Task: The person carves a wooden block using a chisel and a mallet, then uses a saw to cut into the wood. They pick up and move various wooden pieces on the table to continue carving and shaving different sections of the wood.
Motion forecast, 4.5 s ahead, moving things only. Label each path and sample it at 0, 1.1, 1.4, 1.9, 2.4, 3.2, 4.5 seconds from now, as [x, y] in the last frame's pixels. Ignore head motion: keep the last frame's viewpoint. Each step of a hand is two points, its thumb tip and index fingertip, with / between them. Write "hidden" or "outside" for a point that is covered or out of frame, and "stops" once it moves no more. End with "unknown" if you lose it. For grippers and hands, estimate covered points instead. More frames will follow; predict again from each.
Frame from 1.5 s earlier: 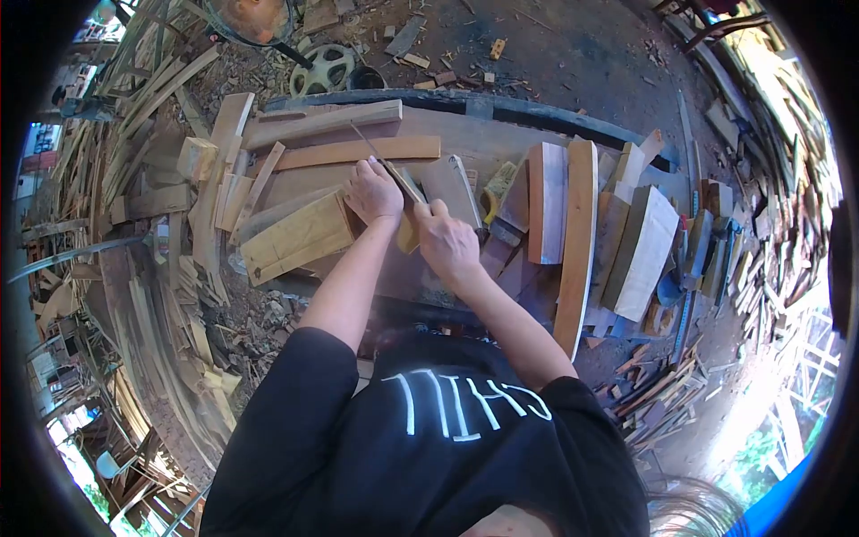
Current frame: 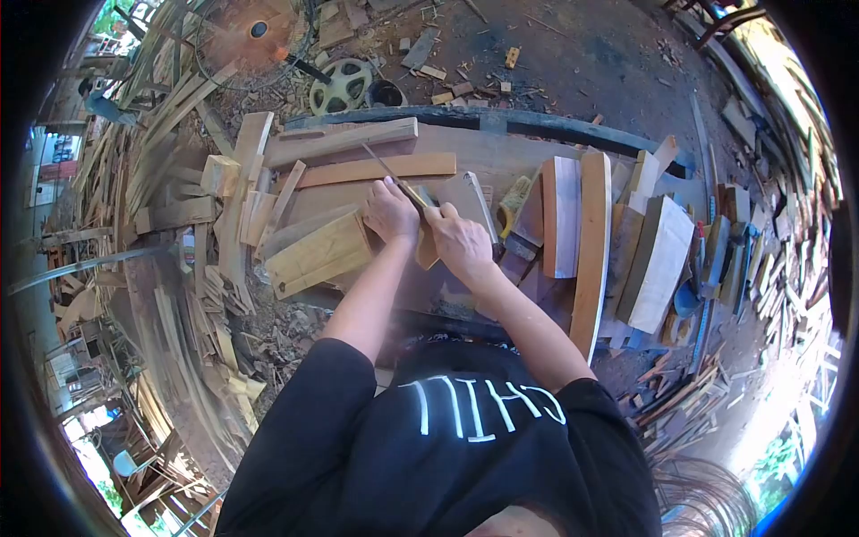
right hand: [438, 229]/[436, 221] [434, 223]/[430, 215] [440, 227]/[437, 219] [454, 247]/[451, 242] [448, 244]/[447, 237] [441, 237]/[439, 228] [452, 248]/[449, 237]

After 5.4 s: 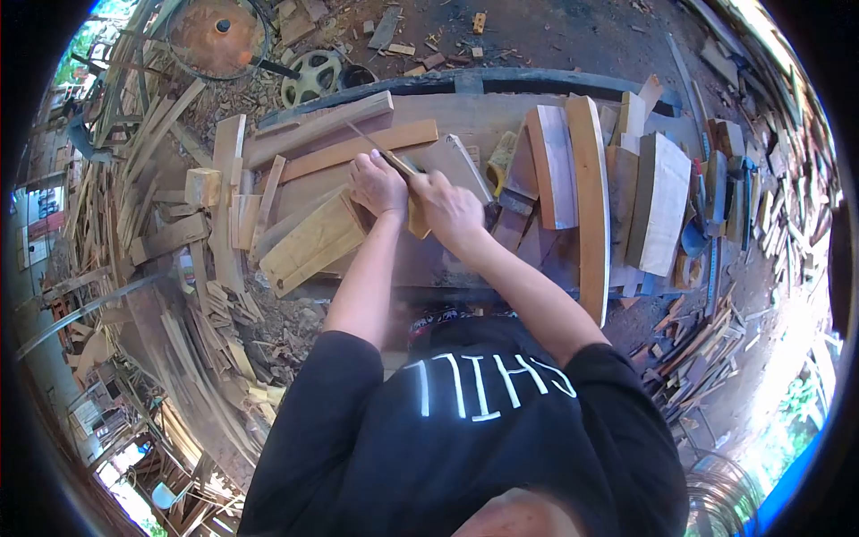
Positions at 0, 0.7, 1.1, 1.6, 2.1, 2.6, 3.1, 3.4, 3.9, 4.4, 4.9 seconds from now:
long metal file with handle: [387, 156] [392, 160] [393, 178] [393, 184] [393, 156] [407, 177] [411, 180] [393, 160] [404, 165] [429, 202] [417, 189]
short yellow wooden block: [413, 205] [418, 206] [411, 194] [393, 201] [377, 180] [385, 188] [386, 190] [388, 190] [398, 198] stops
left hand: [375, 151]/[373, 163] [377, 150]/[374, 160] [407, 194]/[374, 175] [436, 242]/[389, 206] [373, 213]/[362, 173] [391, 206]/[369, 173] [389, 205]/[372, 177] [390, 203]/[373, 176] [397, 210]/[380, 187] stops
right hand: [428, 196]/[425, 187] [440, 209]/[435, 199] [433, 210]/[434, 200] [406, 211]/[417, 206] [439, 185]/[440, 179] [435, 225]/[443, 221] [447, 226]/[447, 221] [428, 208]/[430, 203] [434, 204]/[440, 212] [447, 240]/[454, 237] [443, 226]/[445, 222]

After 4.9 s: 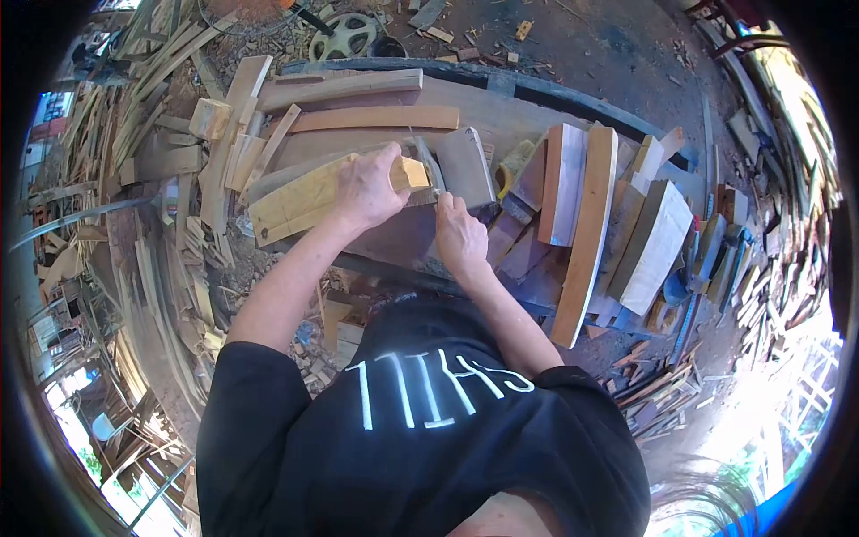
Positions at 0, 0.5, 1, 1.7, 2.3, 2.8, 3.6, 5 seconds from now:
long metal file with handle: [428, 170] [446, 214] [434, 180] [443, 171] [608, 245] hidden hidden hidden
left hand: [405, 190]/[396, 160] [407, 186]/[396, 154] [409, 184]/[393, 150] [410, 187]/[394, 156] [432, 221]/[428, 182] [414, 243]/[404, 231] [431, 267]/[425, 267] [380, 317]/[373, 316]
right hand: [443, 213]/[447, 209] [465, 256]/[469, 250] [459, 219]/[464, 218] [477, 225]/[477, 224] [602, 265]/[621, 243] [625, 250]/[627, 243] [671, 323]/[671, 324] [493, 230]/[498, 224]

